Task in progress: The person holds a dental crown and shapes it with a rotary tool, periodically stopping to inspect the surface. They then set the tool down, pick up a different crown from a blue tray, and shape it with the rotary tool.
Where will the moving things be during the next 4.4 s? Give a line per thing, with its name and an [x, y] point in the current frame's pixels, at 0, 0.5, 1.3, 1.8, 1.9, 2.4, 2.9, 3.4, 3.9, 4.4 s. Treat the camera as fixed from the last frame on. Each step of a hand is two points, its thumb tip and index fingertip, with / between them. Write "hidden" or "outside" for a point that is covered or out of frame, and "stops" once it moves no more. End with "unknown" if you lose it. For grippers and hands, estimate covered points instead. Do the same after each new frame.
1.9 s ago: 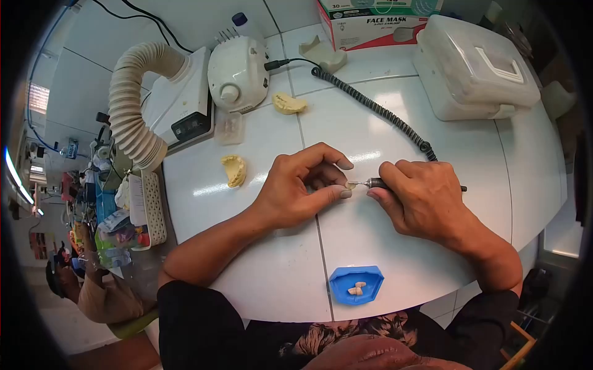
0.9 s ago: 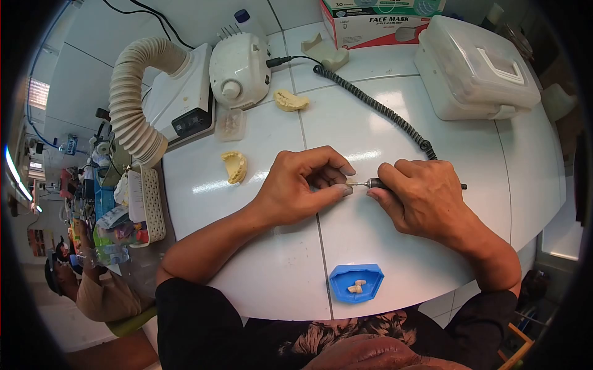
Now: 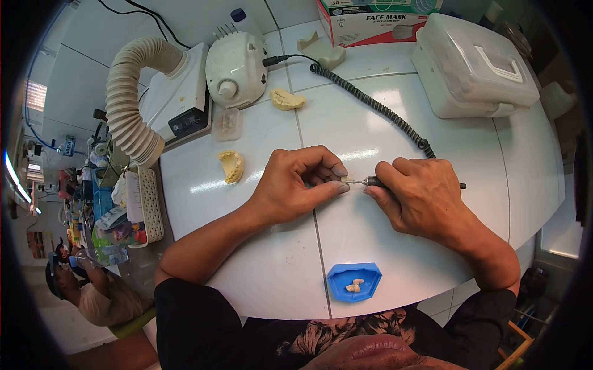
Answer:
rotary dental handpiece with coiled cord: [376, 181] [376, 178] [376, 178] [376, 180] [376, 178] [376, 181] [377, 178] [383, 168] [397, 148] [400, 148]
small ivory dental crown: [345, 180] [345, 180] [345, 180] [343, 179] [344, 179] [342, 179] [343, 178] [343, 174] [336, 169] [330, 165]
left hand: [340, 187]/[339, 175] [339, 188]/[339, 177] [340, 191]/[338, 178] [338, 189]/[337, 174] [337, 191]/[337, 178] [338, 190]/[335, 177] [340, 189]/[335, 177] [340, 184]/[338, 173] [329, 174]/[340, 164] [321, 316]/[326, 300]
right hand: [372, 190]/[390, 182] [372, 190]/[390, 182] [371, 189]/[390, 182] [371, 188]/[390, 184] [372, 188]/[391, 183] [372, 189]/[391, 182] [373, 188]/[392, 183] [378, 175]/[396, 172] [393, 154]/[406, 155] [396, 156]/[407, 158]

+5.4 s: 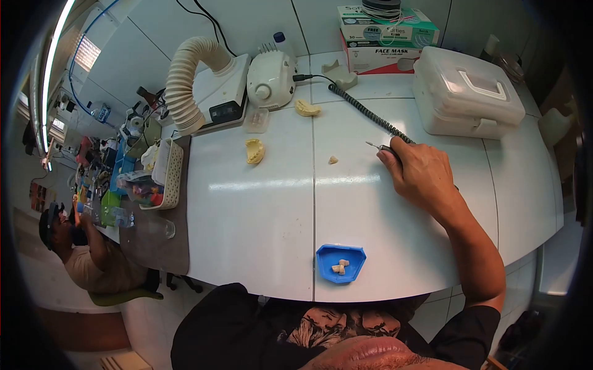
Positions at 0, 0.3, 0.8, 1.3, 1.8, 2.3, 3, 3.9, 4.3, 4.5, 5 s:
rotary dental handpiece with coiled cord: [389, 151] [388, 148] [388, 149] [389, 150] [390, 151] [390, 152] [387, 152] [381, 160] stops
small ivory dental crown: [333, 160] [333, 160] [333, 160] [333, 160] [333, 160] [333, 160] [333, 161] hidden hidden hidden [330, 178]
right hand: [383, 154]/[399, 161] [383, 151]/[401, 160] [383, 152]/[400, 161] [383, 153]/[399, 160] [385, 154]/[397, 159] [383, 155]/[398, 161] [383, 156]/[398, 158] [376, 166]/[392, 163] stops

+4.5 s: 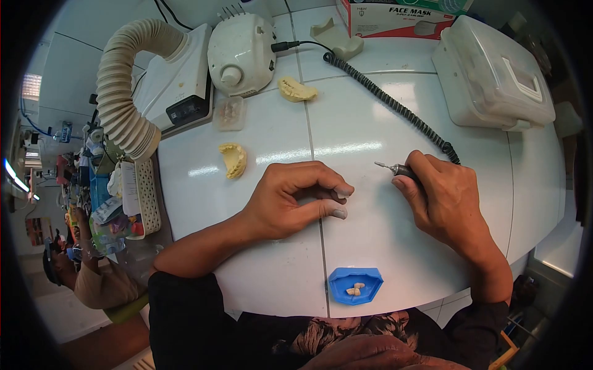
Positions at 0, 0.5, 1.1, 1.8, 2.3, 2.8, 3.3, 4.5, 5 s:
rotary dental handpiece with coiled cord: [405, 171] [404, 171] [405, 171] [380, 202] [380, 199] stops
left hand: [339, 208]/[346, 195] [335, 205]/[346, 195] [337, 202]/[336, 191] [335, 202]/[339, 185] [335, 203]/[344, 185] [338, 205]/[342, 187] stops
right hand: [397, 179]/[416, 175] [397, 179]/[416, 175] [397, 179]/[416, 175] [373, 211]/[396, 205] [373, 208]/[397, 205] [370, 208]/[394, 205] [370, 207]/[395, 205] [369, 209]/[392, 205] [374, 205]/[396, 202]

